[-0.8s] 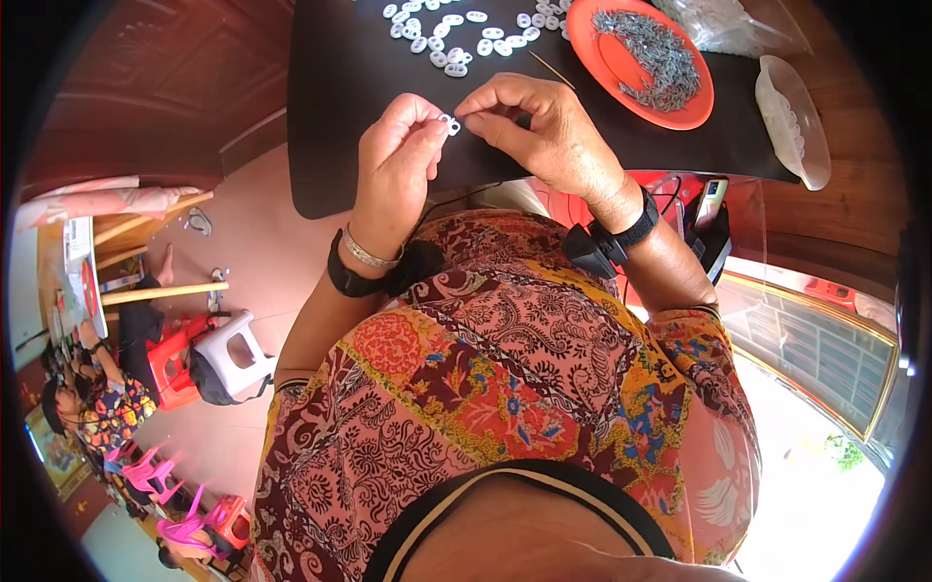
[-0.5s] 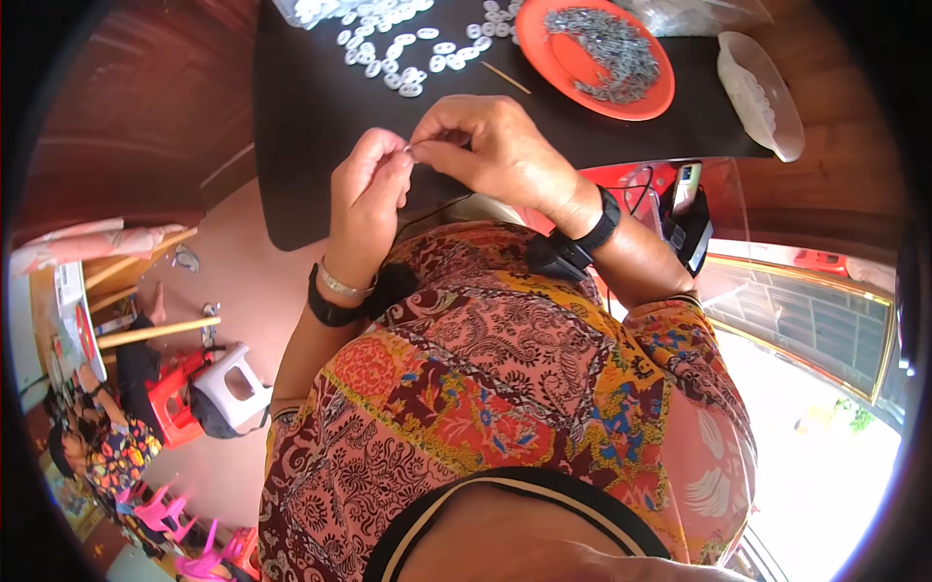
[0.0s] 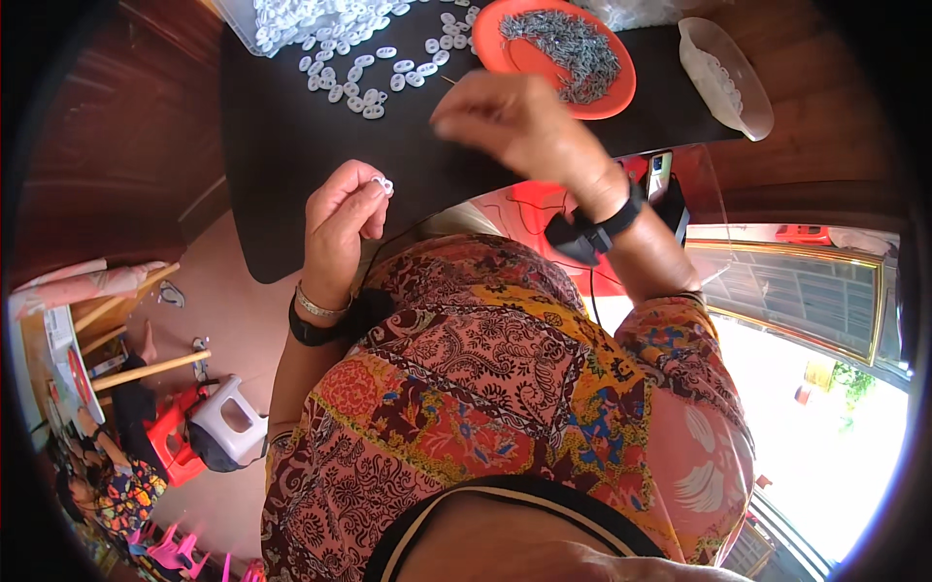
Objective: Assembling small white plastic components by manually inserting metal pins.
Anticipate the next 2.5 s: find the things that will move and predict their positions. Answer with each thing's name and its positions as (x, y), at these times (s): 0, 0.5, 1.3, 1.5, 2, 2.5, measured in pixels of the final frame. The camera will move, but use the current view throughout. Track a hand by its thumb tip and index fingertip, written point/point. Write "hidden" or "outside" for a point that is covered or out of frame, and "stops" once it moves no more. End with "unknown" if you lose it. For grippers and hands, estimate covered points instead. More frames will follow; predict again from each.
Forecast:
small metal pin: hidden hidden hidden (430, 65) (381, 159) (367, 175)
left hand: (378, 182)/(388, 198) (372, 182)/(384, 197) (377, 173)/(388, 190) (377, 174)/(388, 190) (362, 177)/(373, 194) (369, 183)/(369, 199)
right hand: (448, 126)/(447, 117) (517, 39)/(512, 36) (480, 37)/(484, 43) (440, 73)/(433, 71) (380, 141)/(382, 156) (370, 163)/(373, 172)

